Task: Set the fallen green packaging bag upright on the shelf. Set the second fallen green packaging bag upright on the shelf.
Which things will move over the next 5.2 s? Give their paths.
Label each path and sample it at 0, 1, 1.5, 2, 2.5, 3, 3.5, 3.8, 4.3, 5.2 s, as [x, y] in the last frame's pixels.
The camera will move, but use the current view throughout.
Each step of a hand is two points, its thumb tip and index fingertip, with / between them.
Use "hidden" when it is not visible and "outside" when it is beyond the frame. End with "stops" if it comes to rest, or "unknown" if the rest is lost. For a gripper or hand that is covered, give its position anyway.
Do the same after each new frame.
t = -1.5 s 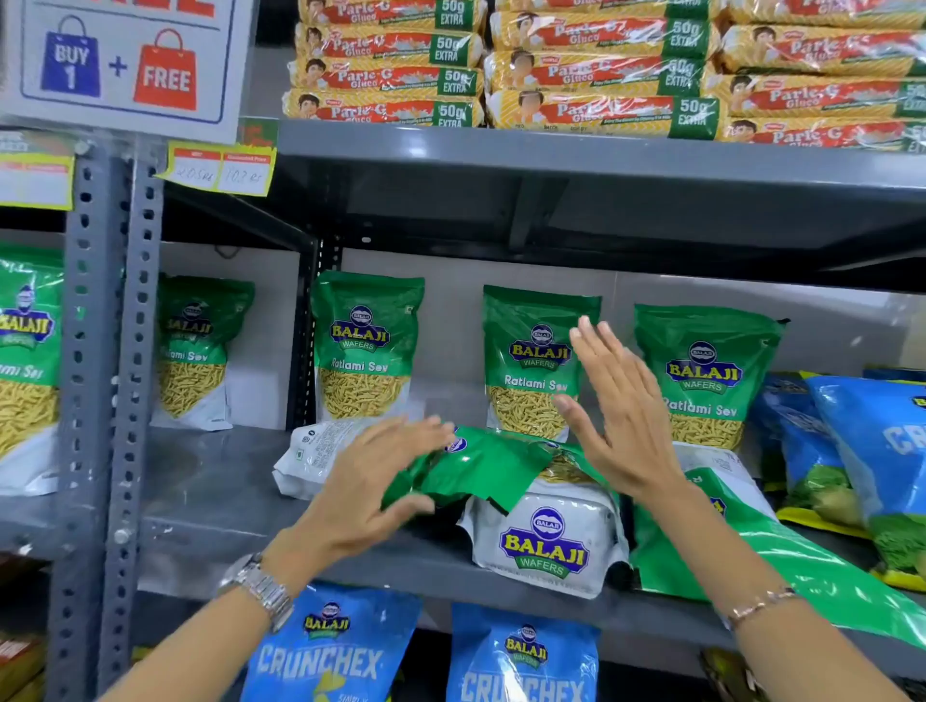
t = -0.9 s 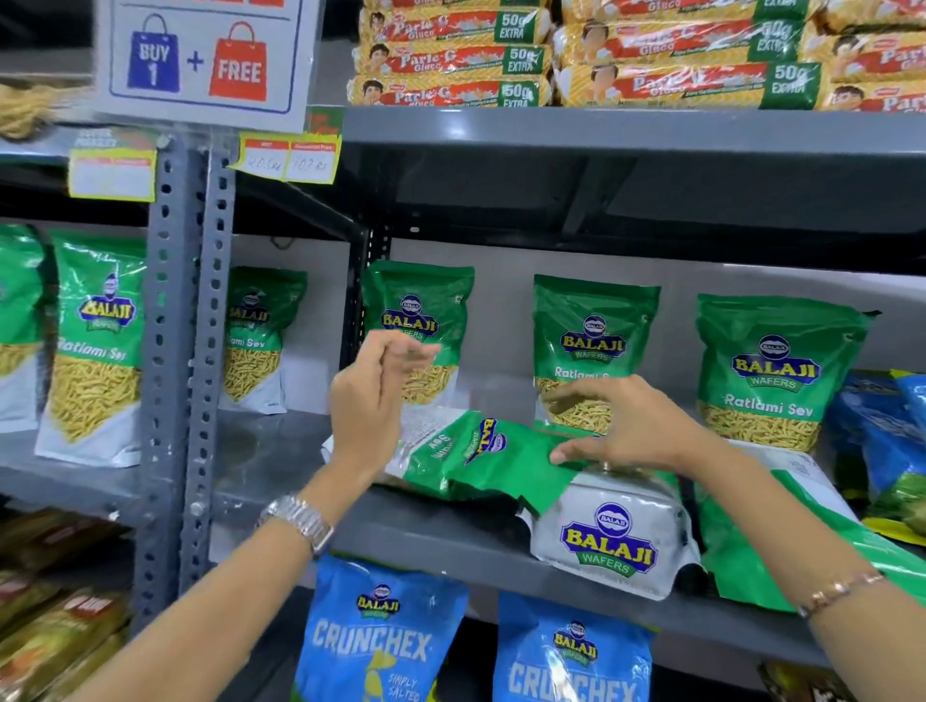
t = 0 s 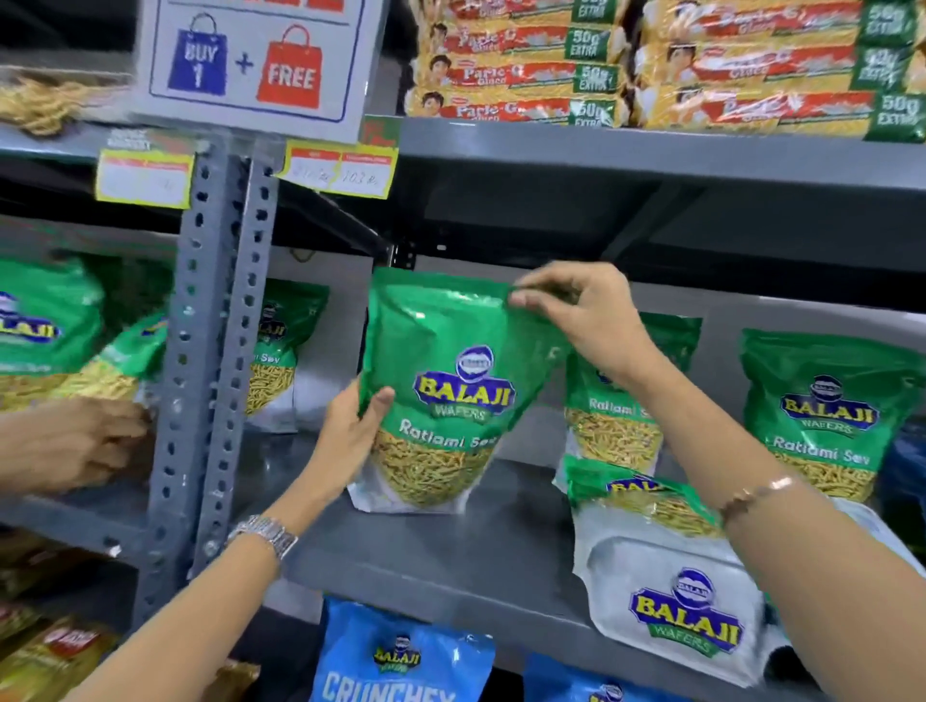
green Balaji Ratlami Sev bag: [449, 394] [436, 389] [432, 395] stops
green Balaji Ratlami Sev bag: [663, 557] [663, 557] [663, 557] [663, 557] [663, 556] [655, 519] [677, 490] [694, 433] [665, 437] [663, 434]
left hand: [398, 380]/[397, 377] [388, 408]/[395, 422] [386, 453]/[380, 436] [390, 449]/[351, 421] [634, 485]/[637, 514] [626, 487]/[578, 452] [632, 502]/[582, 427] [665, 496]/[603, 385] [644, 500]/[576, 407] [629, 553]/[600, 466]
right hand: [505, 294]/[504, 295] [424, 433]/[452, 401] [415, 434]/[463, 399] [443, 438]/[515, 398] [690, 589]/[686, 500] [687, 555]/[690, 488] [695, 608]/[753, 443] [667, 586]/[773, 430] [655, 572]/[716, 474] [706, 536]/[718, 478]

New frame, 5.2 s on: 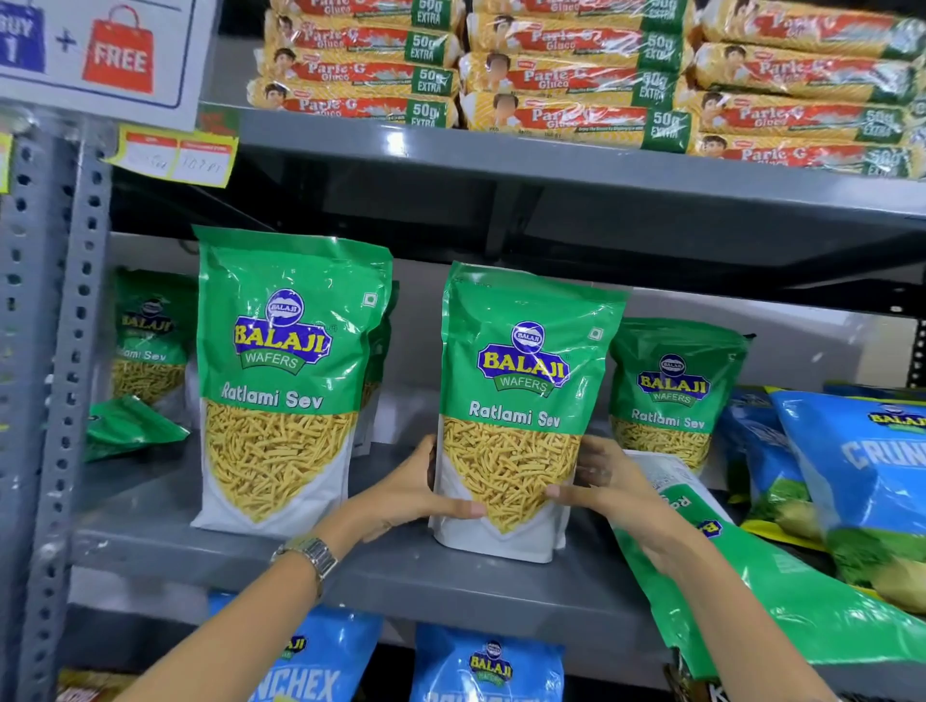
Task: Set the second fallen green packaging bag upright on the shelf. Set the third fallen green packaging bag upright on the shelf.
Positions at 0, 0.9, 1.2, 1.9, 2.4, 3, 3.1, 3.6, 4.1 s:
green Balaji Ratlami Sev bag: [723, 557] [723, 557] [723, 557] [723, 557] [721, 513] [698, 427] [688, 427] stops
left hand: [479, 518]/[463, 441] [477, 558]/[458, 468] [476, 558]/[452, 465] outside/[711, 592] [710, 531]/[716, 492] [689, 515]/[641, 435] [684, 514]/[635, 430] [679, 512]/[622, 433] [685, 530]/[620, 446]
right hand: [541, 495]/[567, 446] [502, 554]/[538, 484] [505, 556]/[542, 488] outside/[750, 565] [797, 538]/[786, 521] [730, 302]/[731, 297] [713, 321]/[719, 300] [705, 497]/[725, 465] [711, 550]/[732, 504]

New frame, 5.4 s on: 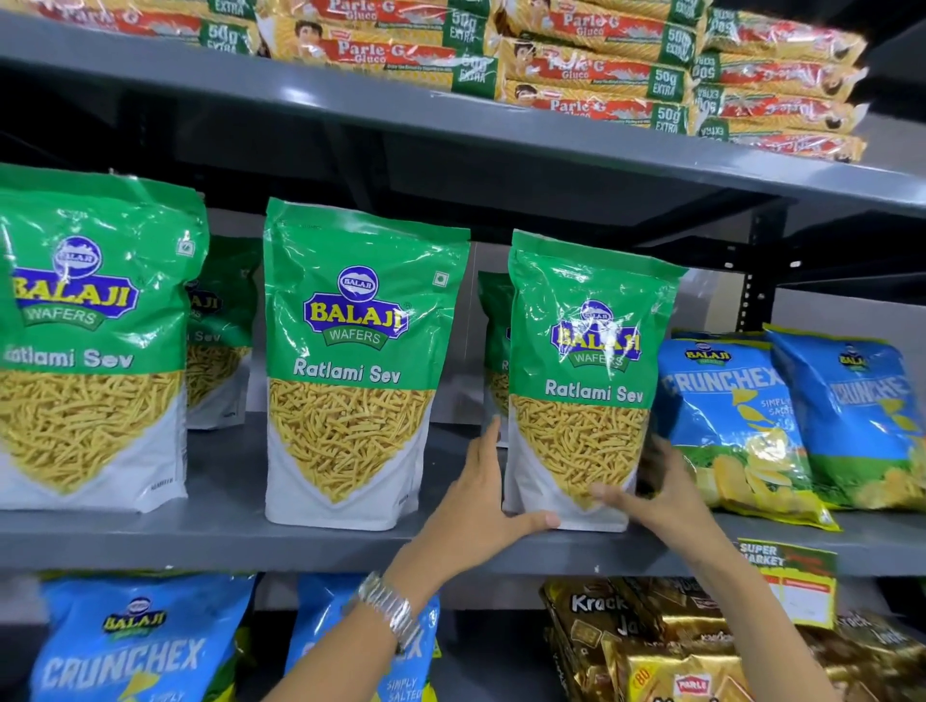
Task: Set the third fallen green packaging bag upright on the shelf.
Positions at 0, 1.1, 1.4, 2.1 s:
green Balaji Ratlami Sev bag: [80, 343] [80, 343] [80, 343] [106, 351]
green Balaji Ratlami Sev bag: [354, 366] [374, 368] stops
left hand: [566, 514]/[508, 411] [343, 498]/[308, 426] [315, 481]/[263, 396] [64, 457]/[18, 397]
right hand: [585, 485]/[640, 435] [366, 495]/[415, 431] [362, 473]/[435, 411] [82, 459]/[172, 410]

